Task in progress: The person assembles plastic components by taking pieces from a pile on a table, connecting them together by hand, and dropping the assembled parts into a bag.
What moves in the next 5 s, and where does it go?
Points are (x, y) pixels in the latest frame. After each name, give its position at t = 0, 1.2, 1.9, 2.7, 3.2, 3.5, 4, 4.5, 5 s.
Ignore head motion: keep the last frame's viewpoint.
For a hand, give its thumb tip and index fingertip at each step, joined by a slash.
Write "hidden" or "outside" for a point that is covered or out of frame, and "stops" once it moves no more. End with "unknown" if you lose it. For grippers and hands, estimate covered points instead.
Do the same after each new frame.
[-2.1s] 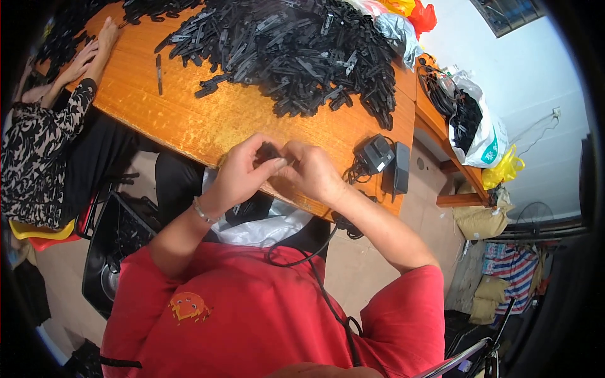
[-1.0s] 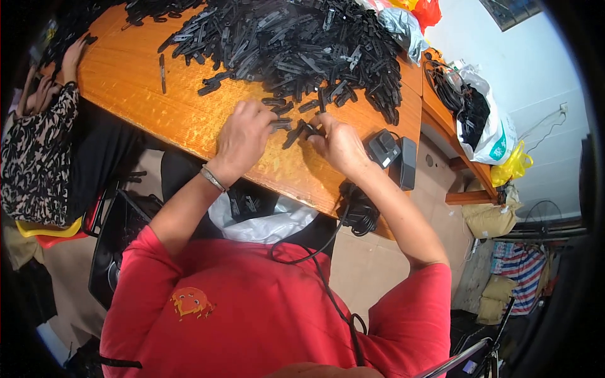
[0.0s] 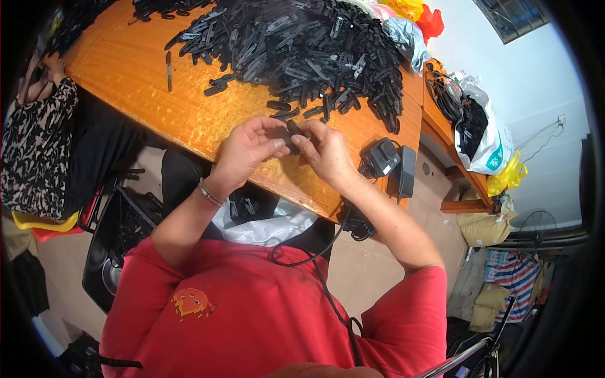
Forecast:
black plastic clip piece: (284, 137) (274, 134) (273, 150) hidden hidden hidden hidden hidden hidden
black plastic clip piece: (295, 130) (287, 140) (283, 154) hidden hidden hidden hidden hidden hidden
black plastic clip piece: hidden hidden hidden (282, 116) (272, 138) (273, 135) (278, 139) (281, 140) (265, 130)
black plastic clip piece: hidden hidden hidden hidden (272, 107) (275, 122) (289, 133) (291, 115) (292, 115)
left hand: (282, 140)/(283, 125) (280, 147)/(283, 126) (280, 160)/(284, 142) (271, 127)/(273, 121) (259, 139)/(261, 135) (255, 139)/(259, 134) (262, 143)/(262, 139) (285, 148)/(281, 138) (274, 140)/(274, 126)
right hand: (295, 140)/(297, 131) (291, 150)/(295, 137) (278, 168)/(290, 152) (298, 125)/(298, 120) (278, 112)/(283, 105) (282, 121)/(281, 119) (286, 139)/(290, 127) (287, 124)/(290, 117) (291, 129)/(292, 120)

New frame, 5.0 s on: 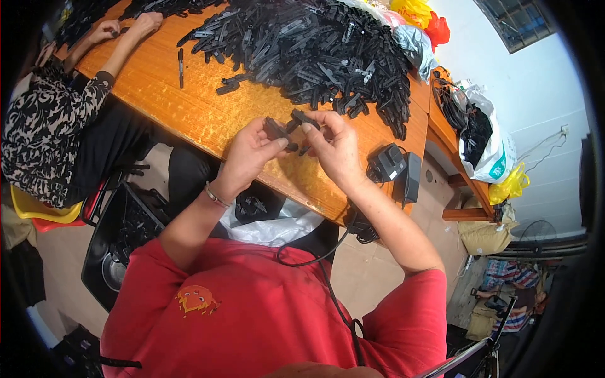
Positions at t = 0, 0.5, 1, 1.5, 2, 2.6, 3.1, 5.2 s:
black plastic clip piece: (277, 131) (276, 135) (272, 141) (256, 172) hidden hidden hidden hidden
black plastic clip piece: (303, 118) (295, 139) (279, 145) (260, 174) hidden hidden hidden hidden
black plastic clip piece: hidden hidden hidden (310, 141) (313, 139) (309, 159) (305, 160) hidden
black plastic clip piece: hidden hidden hidden (325, 115) (322, 116) (309, 146) (300, 148) hidden
left hand: (285, 141)/(286, 128) (286, 144)/(286, 131) (282, 152)/(283, 134) (263, 178)/(261, 175) (304, 149)/(304, 140) (293, 157)/(297, 151) (289, 162)/(292, 157) (284, 130)/(285, 122)
right hand: (302, 132)/(303, 123) (290, 145)/(293, 132) (280, 155)/(295, 140) (275, 193)/(279, 173) (328, 120)/(327, 114) (312, 150)/(315, 149) (305, 154)/(307, 159) (360, 113)/(367, 111)

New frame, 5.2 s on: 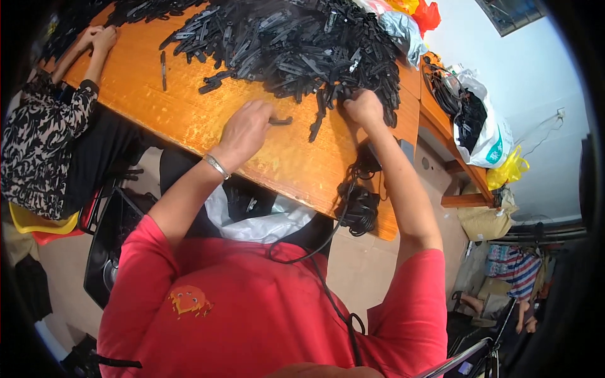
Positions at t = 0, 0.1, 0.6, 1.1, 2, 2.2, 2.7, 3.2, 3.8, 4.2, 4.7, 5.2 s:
black plastic clip piece: (280, 121) (280, 126) (286, 146) (283, 144) hidden hidden hidden hidden hidden hidden hidden hidden
black plastic clip piece: (348, 96) (345, 101) (287, 137) (292, 140) hidden hidden hidden hidden hidden hidden hidden hidden
black plastic clip piece: (315, 129) (315, 129) (315, 129) (315, 129) (315, 129) (318, 123) (323, 126) (316, 122) (303, 132) (291, 130) (290, 136) (286, 147)
black plastic clip piece: hidden hidden hidden hidden hidden (338, 94) (335, 115) (336, 122) (310, 131) (305, 131) (309, 142) (293, 149)
left hand: (268, 124)/(269, 117) (266, 129)/(267, 122) (271, 145)/(271, 141) (269, 147)/(269, 141) (274, 178)/(272, 162) (308, 136)/(300, 124) (309, 132)/(305, 122) (305, 124)/(303, 122) (293, 131)/(301, 123) (295, 137)/(301, 122) (298, 144)/(302, 124) (296, 156)/(302, 137)
right hand: (347, 103)/(354, 100) (351, 100)/(358, 98) (290, 136)/(291, 142) (287, 156)/(291, 137) (338, 121)/(340, 121) (338, 101)/(345, 95) (339, 121)/(336, 114) (337, 133)/(341, 124) (308, 138)/(307, 123) (306, 140)/(306, 125) (302, 149)/(304, 131) (288, 169)/(304, 154)

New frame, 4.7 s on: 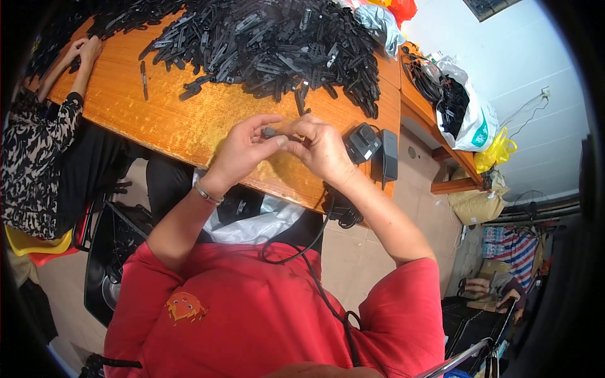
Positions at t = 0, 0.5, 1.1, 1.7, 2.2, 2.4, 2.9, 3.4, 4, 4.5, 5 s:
black plastic clip piece: (270, 133) (267, 144) (241, 178) hidden hidden hidden hidden hidden hidden hidden hidden
black plastic clip piece: (290, 138) (275, 146) (245, 182) hidden hidden hidden hidden hidden hidden hidden hidden
black plastic clip piece: hidden hidden hidden (305, 89) (282, 105) (278, 106) (266, 114) (263, 115) (264, 125) (247, 162) hidden
black plastic clip piece: hidden hidden hidden (326, 86) (304, 104) (293, 115) (286, 123) (278, 120) (271, 128) (252, 165) hidden
left hand: (280, 140)/(283, 121) (279, 153)/(283, 133) (249, 188)/(253, 172) (298, 108)/(300, 104) (278, 109)/(278, 107) (272, 108)/(278, 103) (265, 115)/(271, 107) (266, 120)/(269, 109) (272, 136)/(273, 115) (254, 173)/(255, 159) (305, 130)/(300, 122)
right hand: (284, 145)/(285, 128) (272, 167)/(287, 150) (277, 179)/(284, 161) (328, 90)/(332, 89) (307, 99)/(307, 89) (291, 118)/(297, 109) (278, 137)/(283, 120) (277, 132)/(286, 121) (269, 143)/(286, 131) (258, 184)/(273, 173) (313, 92)/(312, 86)

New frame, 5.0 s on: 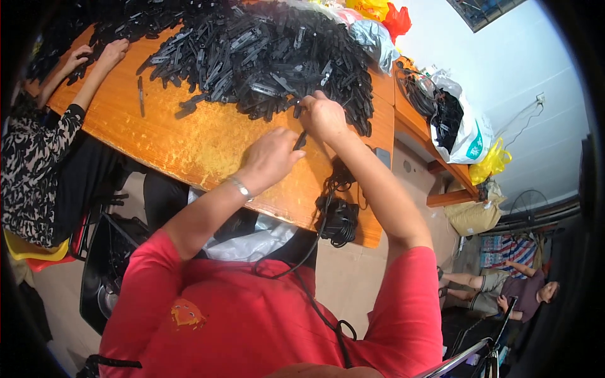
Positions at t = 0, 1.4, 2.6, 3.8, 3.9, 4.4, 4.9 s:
black plastic clip piece: (301, 141) (251, 138) (248, 152) hidden hidden hidden hidden
black plastic clip piece: (298, 109) (265, 148) (258, 154) hidden hidden hidden hidden
black plastic clip piece: hidden hidden hidden (264, 137) (262, 139) (258, 168) (251, 159)
left hand: (298, 150)/(293, 142) (256, 147)/(257, 133) (262, 157)/(263, 146) (242, 186)/(241, 176) (245, 168)/(245, 155) (252, 168)/(259, 162) (246, 156)/(252, 154)
right hand: (306, 111)/(306, 105) (273, 154)/(273, 140) (263, 165)/(273, 150) (271, 125)/(278, 113) (275, 132)/(281, 122) (261, 172)/(255, 186) (281, 149)/(276, 143)

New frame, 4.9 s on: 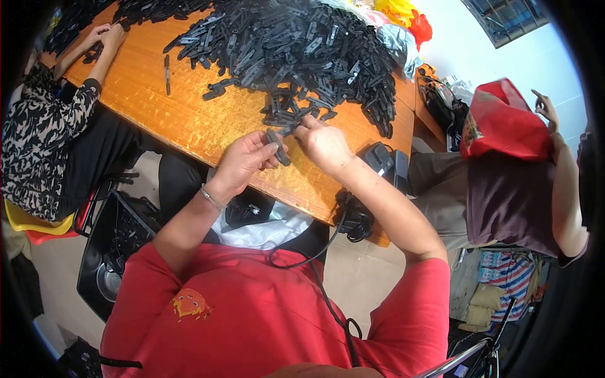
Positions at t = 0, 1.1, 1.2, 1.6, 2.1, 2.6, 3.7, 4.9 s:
black plastic clip piece: (278, 147) (277, 140) (278, 139) (275, 141) (276, 147) (278, 145) (266, 135) (272, 146)
black plastic clip piece: (288, 130) (291, 143) (290, 142) (288, 146) (284, 151) (286, 149) (282, 138) (279, 149)
left hand: (273, 144)/(279, 143) (281, 148)/(283, 133) (281, 147)/(282, 131) (280, 151)/(282, 132) (284, 161)/(285, 139) (284, 157)/(284, 136) (272, 143)/(275, 125) (278, 156)/(279, 136)
right hand: (307, 142)/(302, 134) (294, 154)/(299, 141) (293, 155)/(299, 141) (290, 156)/(301, 147) (285, 164)/(296, 151) (285, 160)/(296, 147) (287, 148)/(288, 132) (277, 161)/(287, 145)

